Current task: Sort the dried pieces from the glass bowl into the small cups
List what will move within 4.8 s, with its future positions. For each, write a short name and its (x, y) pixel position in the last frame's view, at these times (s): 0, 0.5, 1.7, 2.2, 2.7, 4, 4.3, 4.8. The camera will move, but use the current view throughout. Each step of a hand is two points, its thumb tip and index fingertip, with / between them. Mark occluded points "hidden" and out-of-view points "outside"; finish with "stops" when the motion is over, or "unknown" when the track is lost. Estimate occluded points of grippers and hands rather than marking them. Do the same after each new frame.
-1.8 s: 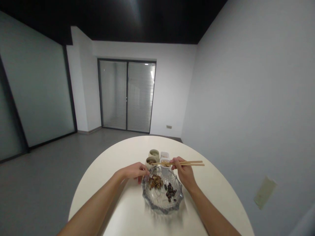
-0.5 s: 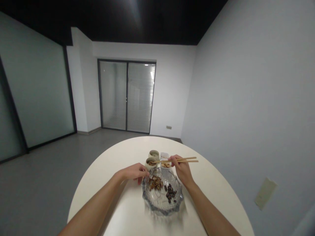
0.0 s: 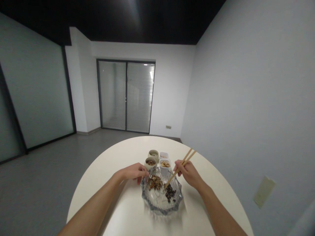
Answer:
pair of wooden chopsticks: (180, 168) (178, 166) (179, 165) (178, 165) (180, 163) (175, 160) (181, 164) (175, 168)
right hand: (175, 160)/(174, 171) (173, 161)/(171, 168) (174, 160)/(171, 167) (173, 160)/(171, 167) (175, 158)/(171, 164) (173, 154)/(168, 160) (177, 158)/(173, 166) (172, 161)/(170, 170)

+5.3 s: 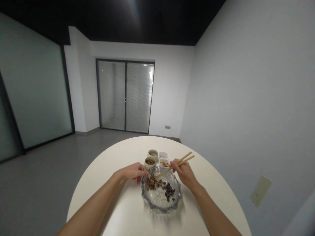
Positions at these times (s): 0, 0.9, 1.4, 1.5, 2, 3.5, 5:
pair of wooden chopsticks: (174, 167) (174, 165) (175, 166) (177, 165) (170, 159) (176, 166) (174, 166)
right hand: (171, 160)/(169, 168) (171, 160)/(171, 170) (171, 161)/(172, 170) (173, 159)/(171, 167) (166, 156)/(165, 162) (172, 161)/(169, 168) (171, 162)/(168, 169)

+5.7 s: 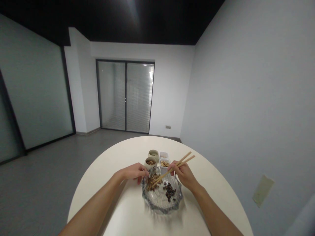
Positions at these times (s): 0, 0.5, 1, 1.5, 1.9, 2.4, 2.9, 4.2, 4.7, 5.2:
pair of wooden chopsticks: (172, 170) (173, 170) (170, 172) (170, 172) (172, 171) (171, 169) (178, 162) (179, 166) (177, 165) (176, 167)
right hand: (170, 162)/(167, 171) (169, 164)/(167, 172) (167, 168)/(165, 174) (168, 167)/(165, 174) (168, 165)/(167, 171) (167, 165)/(166, 173) (174, 157)/(170, 162) (173, 161)/(171, 170) (172, 161)/(170, 168) (171, 162)/(170, 170)

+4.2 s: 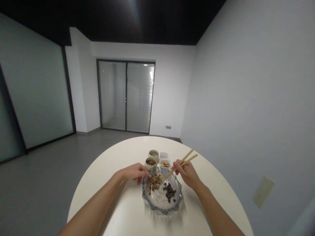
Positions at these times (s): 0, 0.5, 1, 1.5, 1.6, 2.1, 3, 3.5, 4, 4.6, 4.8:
pair of wooden chopsticks: (179, 167) (178, 166) (176, 168) (173, 168) (175, 168) (176, 167) (174, 168) (180, 163) (170, 162) (182, 160) (181, 164)
right hand: (174, 161)/(171, 170) (172, 162)/(170, 169) (172, 163)/(170, 170) (170, 165)/(169, 171) (171, 164)/(169, 170) (172, 163)/(173, 172) (170, 164)/(169, 172) (175, 158)/(171, 163) (167, 159)/(165, 163) (178, 155)/(174, 162) (178, 159)/(174, 166)

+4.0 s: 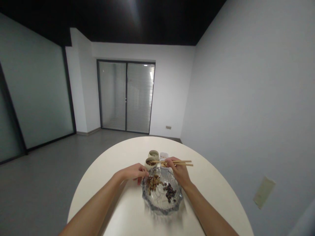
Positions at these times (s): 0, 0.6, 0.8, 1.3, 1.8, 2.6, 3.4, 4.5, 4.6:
pair of wooden chopsticks: (170, 162) (183, 160) (181, 164) (177, 166) (175, 167) (177, 162) (182, 160) (181, 169) (181, 168)
right hand: (167, 159)/(165, 163) (179, 156)/(174, 162) (178, 159)/(174, 166) (174, 162)/(173, 170) (172, 163)/(170, 170) (175, 156)/(170, 161) (178, 154)/(172, 161) (175, 163)/(177, 172) (175, 163)/(177, 173)

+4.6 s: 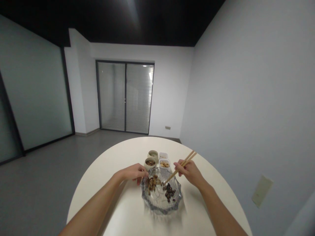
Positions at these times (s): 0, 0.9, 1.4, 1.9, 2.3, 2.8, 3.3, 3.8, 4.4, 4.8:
pair of wooden chopsticks: (180, 168) (177, 168) (175, 168) (183, 163) (174, 150) (168, 150) (169, 152) (183, 164) (180, 169) (177, 170)
right hand: (174, 162)/(176, 172) (173, 162)/(175, 172) (170, 162)/(173, 173) (177, 157)/(175, 164) (169, 146)/(168, 151) (164, 147)/(164, 152) (165, 150)/(164, 153) (180, 155)/(177, 165) (175, 161)/(176, 172) (174, 161)/(173, 172)

